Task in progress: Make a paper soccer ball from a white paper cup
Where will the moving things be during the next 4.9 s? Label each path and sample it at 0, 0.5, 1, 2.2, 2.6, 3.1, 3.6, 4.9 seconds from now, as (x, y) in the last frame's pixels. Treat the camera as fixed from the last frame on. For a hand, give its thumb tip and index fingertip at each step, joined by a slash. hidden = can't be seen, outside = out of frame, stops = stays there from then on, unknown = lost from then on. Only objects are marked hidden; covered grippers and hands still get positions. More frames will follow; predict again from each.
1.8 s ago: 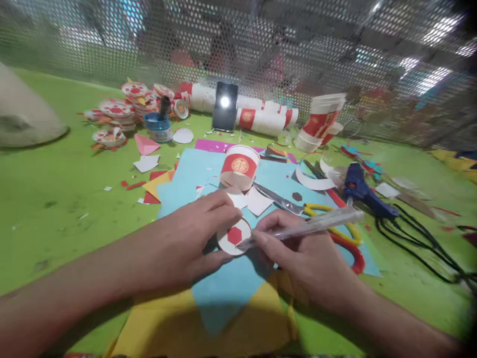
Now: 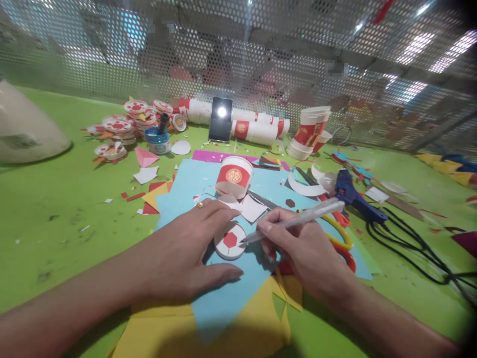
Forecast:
clear plastic pen: (293, 222) (293, 223) (292, 230) (286, 234) (286, 234) (286, 233) (286, 233) (287, 237)
left hand: (237, 270)/(243, 224) (229, 258)/(245, 229) stops
right hand: (256, 220)/(264, 238) (254, 223)/(263, 238) (253, 232)/(258, 244) (246, 242)/(251, 248) (246, 243)/(253, 249) (245, 241)/(252, 247) (247, 241)/(253, 249) (246, 248)/(252, 257)

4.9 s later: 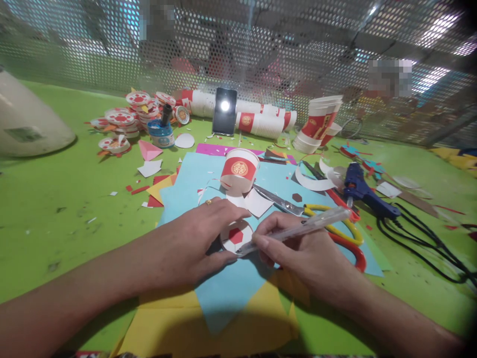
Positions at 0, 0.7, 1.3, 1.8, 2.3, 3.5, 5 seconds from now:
white paper disc with red hexagon: (236, 236) (236, 236) (237, 237) (236, 236) (237, 236) (237, 236) (247, 231)
clear plastic pen: (295, 232) (294, 229) (295, 229) (294, 232) (295, 228) (294, 231) (314, 228)
left hand: (238, 253)/(251, 224) (236, 251)/(247, 217) (238, 251)/(248, 221) (236, 250)/(247, 219) (238, 249)/(250, 221) (239, 250)/(251, 221) (242, 249)/(265, 211)
right hand: (253, 242)/(259, 251) (250, 240)/(259, 245) (250, 236)/(258, 244) (253, 242)/(259, 249) (251, 234)/(258, 243) (251, 236)/(259, 244) (257, 228)/(263, 218)

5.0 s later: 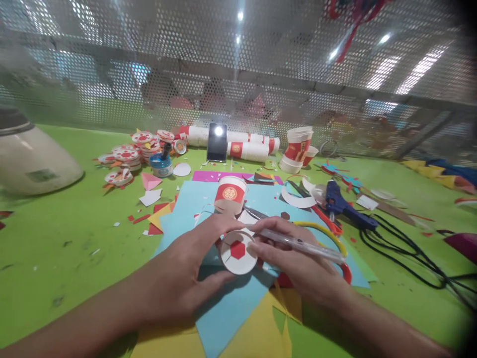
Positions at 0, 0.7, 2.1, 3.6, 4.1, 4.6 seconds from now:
white paper disc with red hexagon: (238, 251) (239, 257) (228, 255) stops
clear plastic pen: (294, 244) (298, 246) (297, 240) (303, 277) (284, 239) (290, 257)
left hand: (236, 268)/(252, 231) (237, 277)/(249, 234) (222, 272)/(239, 224) (226, 270)/(240, 230) stops
right hand: (247, 247)/(253, 238) (247, 246)/(255, 239) (255, 234)/(259, 243) (256, 245)/(238, 236) (250, 240)/(246, 255) (248, 262)/(247, 264)

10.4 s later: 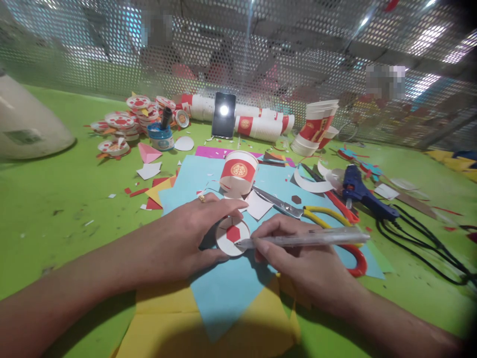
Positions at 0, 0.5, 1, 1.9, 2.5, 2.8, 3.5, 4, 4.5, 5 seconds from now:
left hand: (227, 252)/(244, 213) (227, 250)/(245, 212) (230, 251)/(244, 212) (230, 252)/(246, 218) (230, 252)/(248, 217) (233, 251)/(250, 216) stops
right hand: (255, 247)/(254, 250) (254, 250)/(254, 253) (254, 248)/(254, 251) (256, 249)/(255, 252) (258, 250)/(255, 254) (258, 249)/(255, 253) (261, 258)/(256, 261) (255, 251)/(254, 253) (258, 249)/(263, 257) (256, 244)/(263, 252)

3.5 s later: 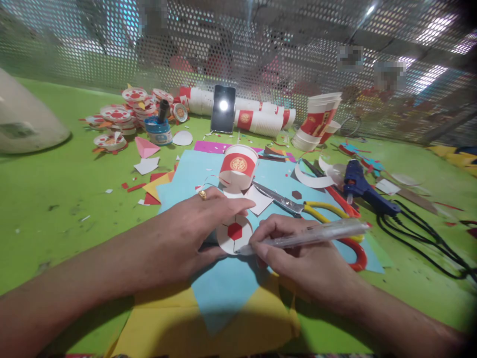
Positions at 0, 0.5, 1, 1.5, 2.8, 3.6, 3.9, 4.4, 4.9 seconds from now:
clear plastic pen: (303, 239) (302, 236) (304, 232) (304, 230) (301, 230) stops
right hand: (260, 253)/(255, 257) (255, 246)/(254, 248) (258, 244)/(262, 252) (255, 239)/(263, 247) (261, 236)/(264, 243) stops

